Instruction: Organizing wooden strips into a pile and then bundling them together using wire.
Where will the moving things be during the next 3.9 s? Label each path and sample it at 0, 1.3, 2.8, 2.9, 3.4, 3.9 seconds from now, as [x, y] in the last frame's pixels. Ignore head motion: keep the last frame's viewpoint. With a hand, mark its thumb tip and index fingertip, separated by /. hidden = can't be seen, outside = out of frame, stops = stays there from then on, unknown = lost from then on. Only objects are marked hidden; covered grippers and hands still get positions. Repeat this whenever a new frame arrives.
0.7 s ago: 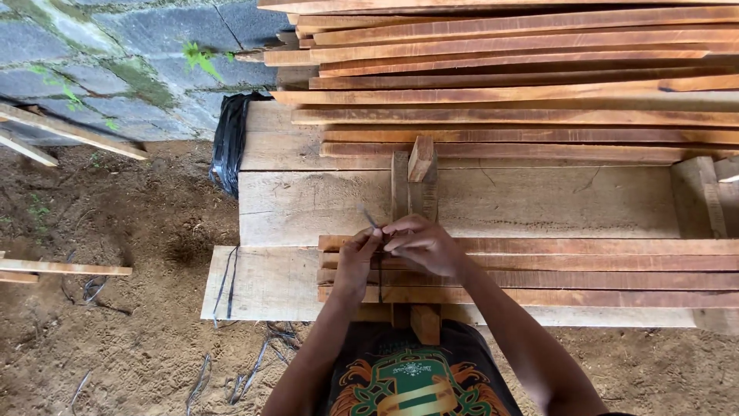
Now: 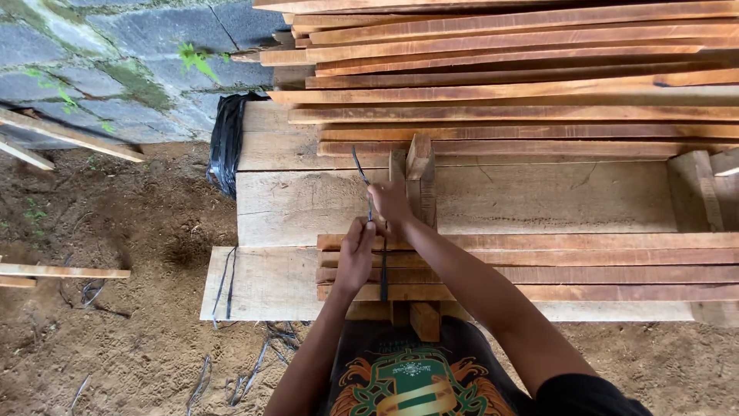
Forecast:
left hand: [368, 222]/[383, 228] [363, 253]/[374, 260] [369, 238]/[373, 265] [367, 236]/[367, 262] [369, 232]/[372, 259] [374, 248]/[378, 267]
right hand: [373, 187]/[380, 181] [355, 191]/[362, 209] [355, 194]/[359, 209] [351, 202]/[357, 217] [355, 204]/[364, 215] [355, 198]/[360, 218]

